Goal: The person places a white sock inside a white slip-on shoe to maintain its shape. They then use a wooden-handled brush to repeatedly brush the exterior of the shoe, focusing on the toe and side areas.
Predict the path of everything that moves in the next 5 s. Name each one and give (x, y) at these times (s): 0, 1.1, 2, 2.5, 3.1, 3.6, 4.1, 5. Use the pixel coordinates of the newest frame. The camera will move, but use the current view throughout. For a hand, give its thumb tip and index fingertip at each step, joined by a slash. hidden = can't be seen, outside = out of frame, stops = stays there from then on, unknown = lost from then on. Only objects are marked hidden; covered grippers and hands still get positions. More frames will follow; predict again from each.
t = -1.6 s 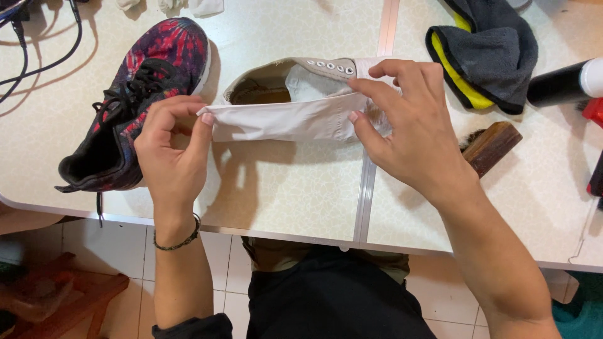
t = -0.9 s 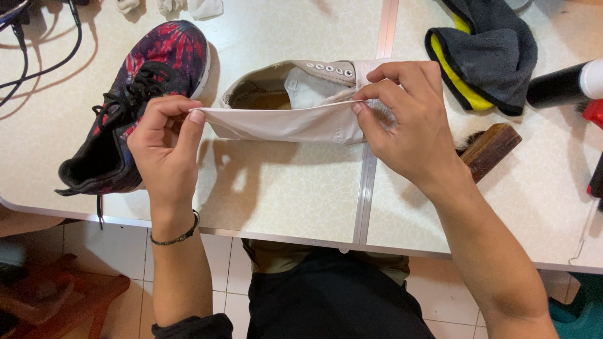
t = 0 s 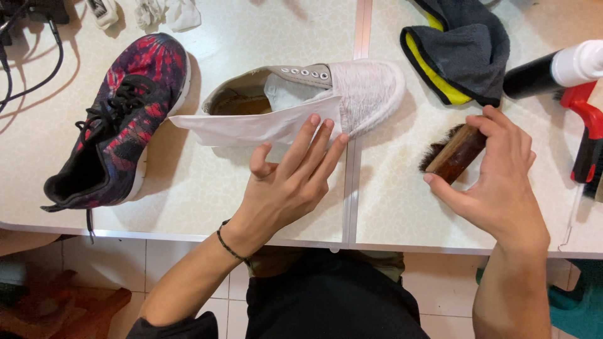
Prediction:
white canvas shoe: (306, 98) (306, 98) (306, 98) (306, 98) (306, 98) (325, 100) (333, 81) (321, 100)
white tissue sheet: (259, 127) (243, 129) (236, 129) (243, 127) (272, 123) (299, 125) (200, 110) (193, 115)
wooden brush with dark bristles: (454, 153) (330, 158) (305, 138) (294, 142) (430, 99) (409, 121) (346, 124) (349, 103)
left hand: (317, 159)/(343, 135) (219, 162)/(208, 142) (243, 167)/(260, 141) (270, 162)/(267, 116) (264, 123)/(263, 110) (317, 92)/(311, 87) (331, 60)/(330, 79) (312, 66)/(320, 76)
right hand: (430, 181)/(470, 122) (330, 203)/(351, 162) (301, 180)/(326, 113) (292, 191)/(315, 129) (442, 154)/(498, 64) (388, 177)/(458, 92) (321, 175)/(387, 106) (347, 123)/(363, 80)

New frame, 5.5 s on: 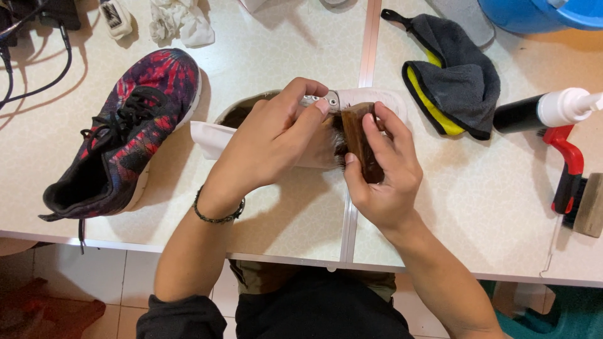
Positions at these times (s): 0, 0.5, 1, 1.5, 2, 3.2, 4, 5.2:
white tissue sheet: (211, 138) (211, 141) (211, 141) (205, 142) (205, 143) (204, 144) (200, 147) (201, 151)
wooden brush with dark bristles: (360, 141) (364, 134) (362, 149) (360, 162) (359, 168) (346, 225) (322, 185) (321, 197)
left hand: (323, 104)/(328, 105) (324, 106)/(326, 100) (323, 111)/(322, 98) (316, 111)/(316, 102) (318, 131)/(316, 102) (319, 129)/(317, 108) (322, 132)/(315, 110) (315, 135)/(310, 113)
right hand: (355, 152)/(368, 118) (360, 144)/(368, 116) (356, 156)/(367, 125) (356, 172)/(370, 142) (353, 179)/(366, 147) (352, 252)/(342, 251) (328, 204)/(314, 203) (324, 219)/(311, 219)

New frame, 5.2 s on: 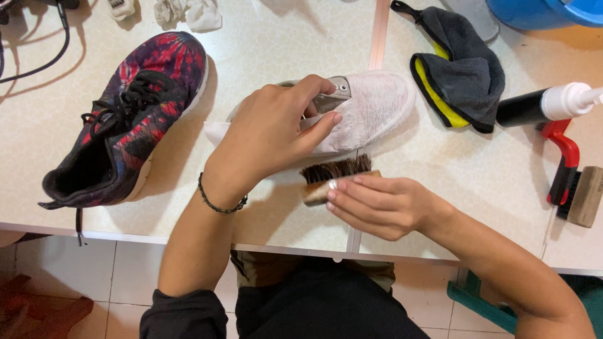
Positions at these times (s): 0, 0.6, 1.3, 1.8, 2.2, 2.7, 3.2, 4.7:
wooden brush with dark bristles: (337, 181) (332, 169) (360, 165) (358, 157) (351, 162) (337, 187) (331, 171) (344, 181)
left hand: (334, 118)/(329, 95) (334, 118)/(325, 96) (334, 113)/(325, 100) (334, 109)/(323, 101) (328, 107)/(320, 99) (333, 114)/(326, 99) stops
right hand: (341, 203)/(328, 203) (340, 189)/(324, 192) (369, 179)/(365, 174) (371, 170)/(364, 167) (362, 170)/(353, 172) (345, 204)/(330, 208) (335, 189)/(326, 191) (346, 202)/(337, 203)

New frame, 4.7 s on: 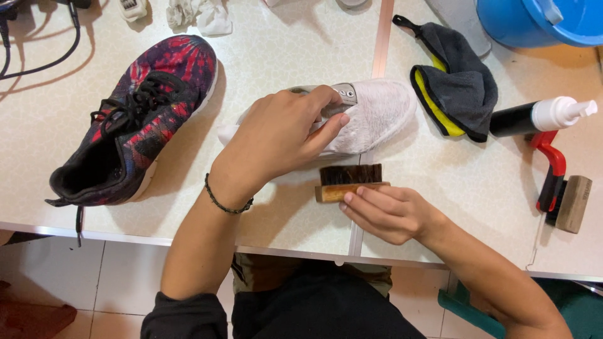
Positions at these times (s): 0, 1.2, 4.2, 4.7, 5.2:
white canvas shoe: (339, 121) (373, 126) (388, 118) stops
white tissue sheet: (228, 134) (358, 167) (389, 160) stops
wooden brush with dark bristles: (351, 184) (459, 225) hidden hidden hidden
left hand: (342, 119)/(334, 104) (356, 104)/(341, 159) (266, 155)/(272, 158) (274, 163)/(282, 165) (386, 160)/(364, 122)
right hand: (352, 203)/(344, 204) (480, 225)/(464, 195) unknown

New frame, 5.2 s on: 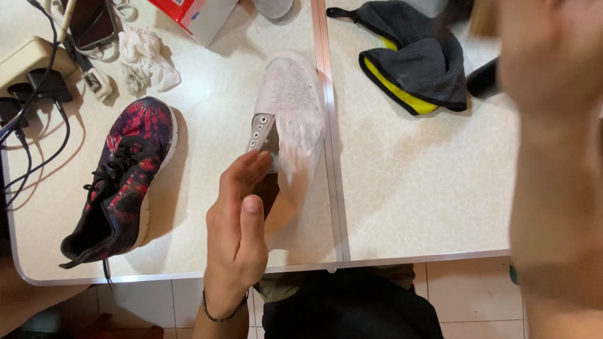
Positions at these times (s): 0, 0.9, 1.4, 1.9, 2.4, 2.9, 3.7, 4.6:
white tissue sheet: (296, 174) (289, 202) (286, 198) (290, 190) (294, 188) (295, 187) (293, 188) (287, 192)
wooden brush with dark bristles: hidden (309, 151) (307, 148) (316, 158) (325, 155) (315, 120) (314, 135) (324, 181)
left hand: (256, 194)/(257, 152) (246, 162)/(268, 132) (247, 152)/(265, 124) (240, 156)/(262, 128) (264, 153)/(277, 126) (259, 149)/(278, 124) (257, 146)/(277, 123) (255, 146)/(283, 126)

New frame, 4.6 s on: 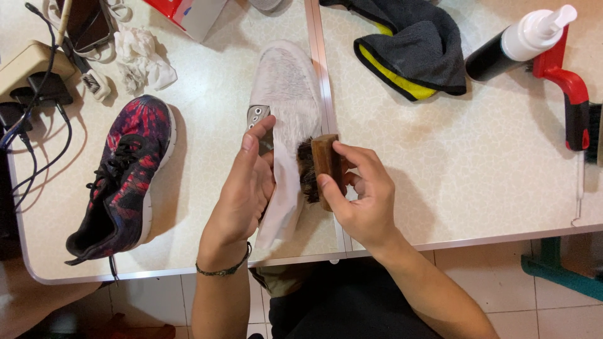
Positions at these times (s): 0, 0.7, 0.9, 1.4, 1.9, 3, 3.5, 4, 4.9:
white tissue sheet: (285, 184) (289, 183) (290, 183) (293, 179) (295, 176) (293, 174) (292, 176) (292, 175) (292, 183)
wooden brush with dark bristles: (322, 171) (326, 131) (328, 129) (364, 133) (332, 164) (338, 168) (330, 171) (348, 169) (320, 152)
left hand: (250, 137)/(279, 118) (249, 137)/(276, 113) (251, 137)/(271, 109) (250, 139)/(273, 111) (255, 139)/(277, 113) (242, 156)/(267, 127) (227, 162)/(272, 131) (222, 182)/(247, 141) (239, 164)/(257, 129)
right hand: (327, 175)/(339, 144) (323, 137)/(331, 105) (323, 139)/(329, 108) (373, 134)/(384, 109) (340, 163)/(353, 136) (336, 182)/(354, 150) (330, 181)/(346, 150) (352, 178)/(370, 146) (326, 162)/(337, 128)

